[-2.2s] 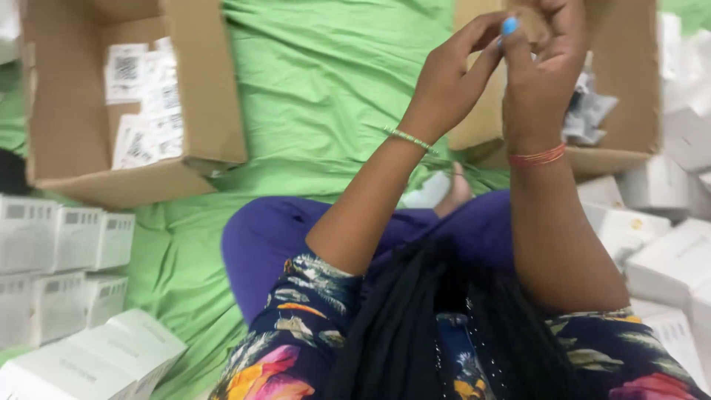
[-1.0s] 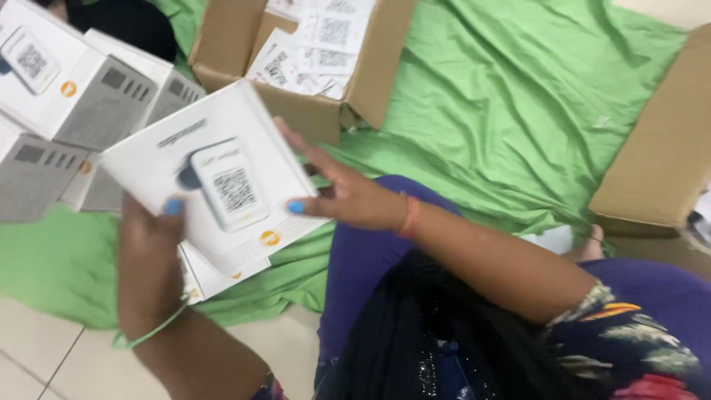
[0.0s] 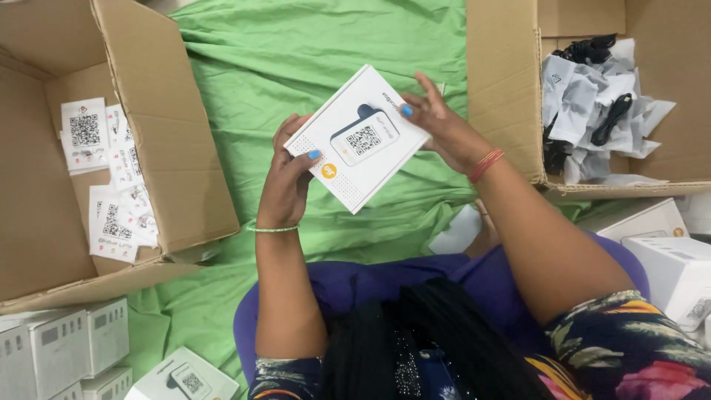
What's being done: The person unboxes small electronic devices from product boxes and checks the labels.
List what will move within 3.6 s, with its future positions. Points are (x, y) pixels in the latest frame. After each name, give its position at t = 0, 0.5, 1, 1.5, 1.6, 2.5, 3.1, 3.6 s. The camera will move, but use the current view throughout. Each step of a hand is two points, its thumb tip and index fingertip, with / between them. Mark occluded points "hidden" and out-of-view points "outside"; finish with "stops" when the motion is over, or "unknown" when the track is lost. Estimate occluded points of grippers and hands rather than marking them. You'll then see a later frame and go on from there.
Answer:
white product box with QR device picture: (358, 139) (371, 121) (378, 129) (372, 127) (371, 128) (370, 128) (381, 131) (382, 130)
left hand: (319, 156)/(302, 112) (372, 174)/(365, 132) (373, 178)/(355, 124) (361, 150)/(366, 127) (359, 148)/(362, 127) (345, 126)/(343, 121) (368, 145)/(355, 116) (374, 147)/(359, 120)
right hand: (409, 107)/(407, 89) (394, 144)/(391, 156) (394, 142)/(402, 164) (393, 163)/(376, 144) (396, 171)/(373, 145) (399, 192)/(370, 170) (358, 150)/(356, 135) (354, 142)/(351, 126)

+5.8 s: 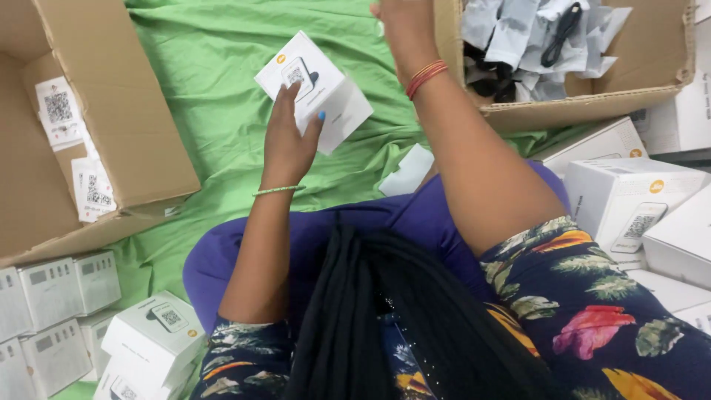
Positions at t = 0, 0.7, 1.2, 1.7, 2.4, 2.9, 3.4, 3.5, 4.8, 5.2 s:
white product box with QR device picture: (311, 91) (305, 89) (298, 94) (300, 95) (299, 99) outside outside outside hidden hidden
white product box with QR device picture: (156, 336) (156, 336) (156, 336) (156, 336) (156, 336) (156, 336) (156, 336) (156, 336) (149, 242) (248, 96)
left hand: (322, 118)/(304, 82) (311, 133)/(270, 101) (258, 96)/(254, 84) (264, 99)/(261, 92) (280, 104)/(268, 91) (340, 32)/(303, 7) outside outside (174, 253)/(89, 213) (281, 124)/(254, 39)
right hand: outside (338, 116)/(326, 65) (320, 60)/(333, 74) (321, 51)/(339, 69) (318, 101)/(313, 46) outside outside outside (193, 248)/(137, 183) (299, 133)/(301, 55)

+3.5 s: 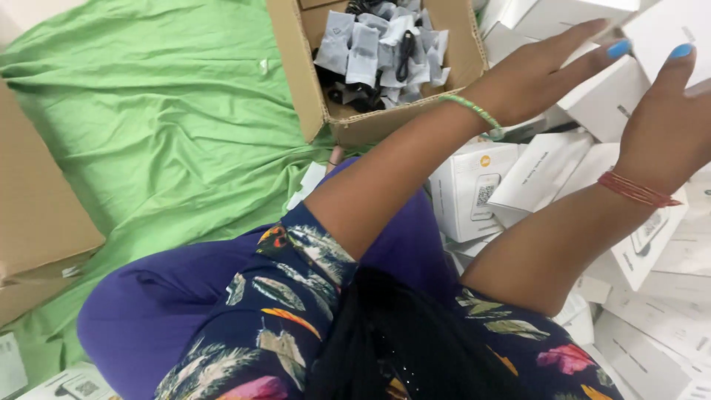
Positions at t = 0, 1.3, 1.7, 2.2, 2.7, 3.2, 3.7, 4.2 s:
white product box with QR device picture: (72, 387) (4, 327) (99, 170) (191, 149) (176, 150) (185, 152) (186, 152) (199, 145)
left hand: (599, 56)/(593, 20) (60, 334)/outside (163, 188)/(119, 121) (224, 212)/(208, 162) (224, 191)/(198, 157) (171, 162)/(168, 149) (190, 168)/(165, 146) (188, 166)/(164, 148)
right hand: (683, 46)/(686, 59) (82, 324)/(12, 265) (182, 193)/(180, 129) (222, 165)/(231, 171) (225, 144)/(220, 158) (227, 200)/(220, 184) (221, 184)/(188, 158) (197, 165)/(195, 147)

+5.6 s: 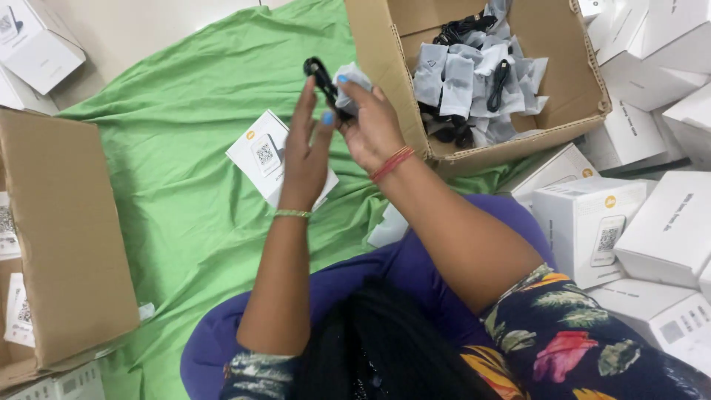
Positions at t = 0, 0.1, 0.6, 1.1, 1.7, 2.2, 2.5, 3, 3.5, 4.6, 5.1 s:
white product box with QR device picture: (272, 158) (272, 158) (272, 158) (261, 183) (243, 183) (251, 182) (253, 184) (254, 184) (257, 187) (260, 172) (232, 129)
black cable and wrapped adapter bundle: (337, 88) (379, 48) hidden hidden hidden hidden hidden hidden hidden hidden hidden
left hand: (329, 117)/(310, 81) (384, 91)/(367, 54) (264, 198)/(244, 177) (269, 204)/(236, 207) (216, 199)/(224, 194) (222, 200)/(223, 192) (226, 203)/(225, 192) (229, 200)/(227, 192) (231, 202)/(231, 195) (247, 199)/(249, 193) (231, 182)/(209, 167)
right hand: (346, 82)/(348, 76) (392, 56)/(384, 58) (292, 140)/(295, 85) (290, 201)/(283, 164) (267, 170)/(269, 128) (281, 191)/(275, 151) (295, 191)/(274, 145) (290, 188)/(272, 143) (297, 191)/(272, 147) (292, 182)/(305, 152) (260, 134)/(270, 100)

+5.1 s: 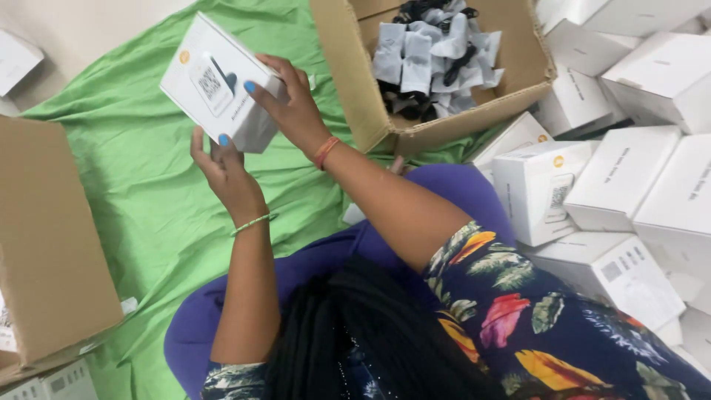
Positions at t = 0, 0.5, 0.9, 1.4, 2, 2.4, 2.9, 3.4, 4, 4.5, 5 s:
white product box with QR device picture: (222, 84) outside hidden hidden hidden hidden hidden hidden hidden hidden hidden
white product box with QR device picture: outside outside outside outside outside outside (223, 210) (263, 167) (252, 165) (259, 164) (264, 163)
left hand: (223, 141)/(200, 128) outside (684, 6)/outside (227, 179)/(215, 154) outside outside (236, 234)/(238, 183) (277, 211)/(281, 175) (294, 207)/(266, 164) (312, 199)/(270, 167) (297, 191)/(266, 174)
right hand: (250, 92)/(259, 58) outside (631, 18)/outside (223, 185)/(221, 151) outside outside/(100, 378) (262, 190)/(272, 144) (295, 170)/(300, 171) (316, 146)/(314, 150) (310, 159)/(305, 156) (315, 181)/(294, 172)

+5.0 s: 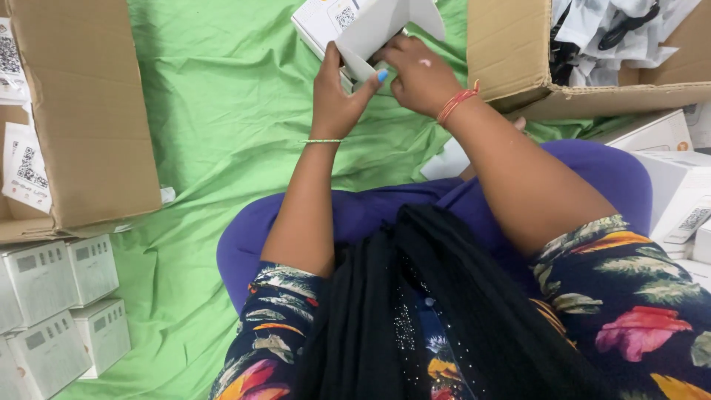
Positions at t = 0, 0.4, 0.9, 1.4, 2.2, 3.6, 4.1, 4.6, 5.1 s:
white product box with QR device picture: (361, 31) (361, 46) (353, 55) (349, 50) (345, 28) (427, 26) (427, 26) (345, 61) (346, 65)
left hand: (384, 79)/(354, 49) (341, 43)/(329, 21) (336, 29)/(332, 16) (340, 24)/(335, 11) (347, 23)/(338, 2) (409, 53)/outside (478, 37)/outside (348, 131)/(326, 81) (322, 74)/(302, 48)
right hand: (400, 77)/(381, 59) (382, 114)/(364, 100) (388, 120)/(362, 99) (375, 84)/(364, 56) (347, 32)/(351, 16) outside outside (387, 104)/(358, 54) outside/(375, 15)

